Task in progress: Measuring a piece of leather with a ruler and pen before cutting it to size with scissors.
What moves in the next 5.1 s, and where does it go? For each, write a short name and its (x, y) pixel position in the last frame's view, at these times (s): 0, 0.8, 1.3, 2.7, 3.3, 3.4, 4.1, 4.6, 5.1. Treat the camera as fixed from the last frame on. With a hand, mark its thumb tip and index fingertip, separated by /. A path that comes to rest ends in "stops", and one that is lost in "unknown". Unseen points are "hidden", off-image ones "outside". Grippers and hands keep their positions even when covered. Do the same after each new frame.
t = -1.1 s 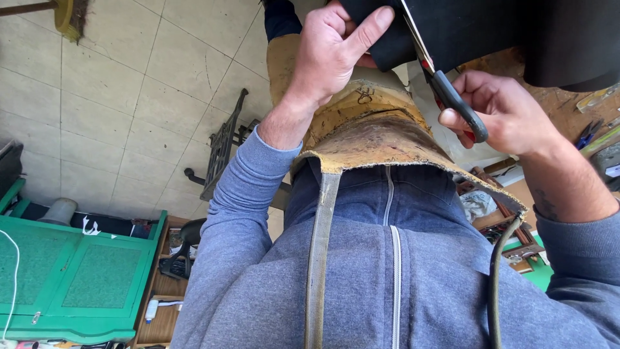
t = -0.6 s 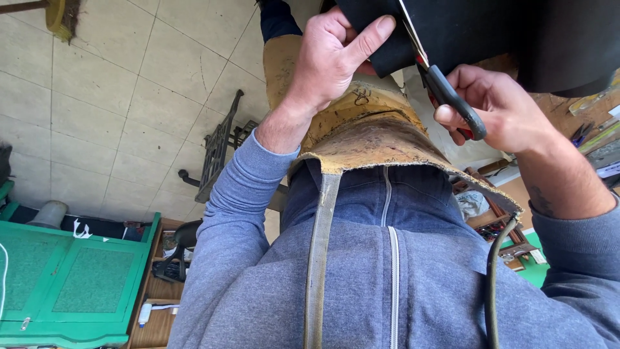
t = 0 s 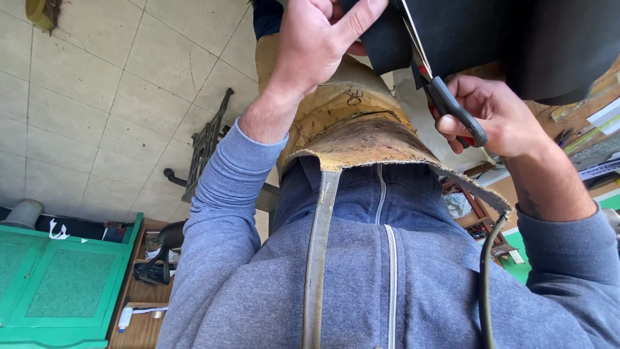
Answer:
scissors with black and red handles: (432, 84) (428, 76) (428, 64) (423, 42) (416, 31) (415, 29) (413, 13) outside outside
black leather strip: (385, 37) (376, 20) (372, 16) outside outside outside outside outside outside
partly rolled black leather sheet: (513, 39) (517, 21) (515, 17) outside outside outside outside outside outside
left hand: (383, 2)/(341, 35) (385, 5)/(338, 38) (383, 4)/(341, 31) outside/(331, 8) outside/(323, 5) outside/(322, 4) outside/(324, 4) outside/(328, 5) outside
right hand: (440, 130)/(441, 116) (434, 122)/(437, 108) (434, 113)/(437, 97) (428, 90)/(437, 74) (420, 81)/(427, 67) (419, 81)/(429, 67) (418, 66)/(429, 50) (427, 54)/(436, 38) (442, 31)/(448, 16)

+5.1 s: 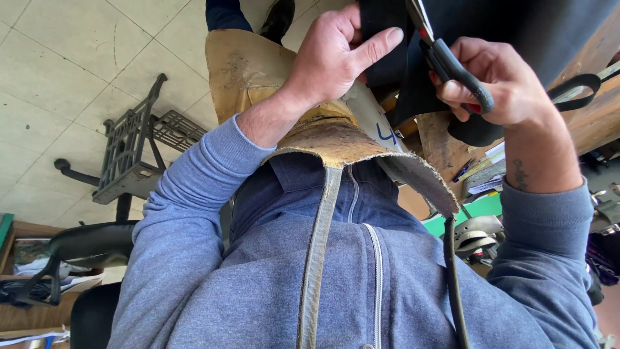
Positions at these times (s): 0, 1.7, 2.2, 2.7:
scissors with black and red handles: (436, 50) hidden hidden outside
black leather strip: (385, 41) (380, 31) (361, 41) (250, 43)
partly rolled black leather sheet: (504, 39) hidden hidden (492, 47)
left hand: (398, 37)/(376, 49) (389, 31)/(382, 35) (374, 40)/(336, 54) (256, 46)/(255, 17)

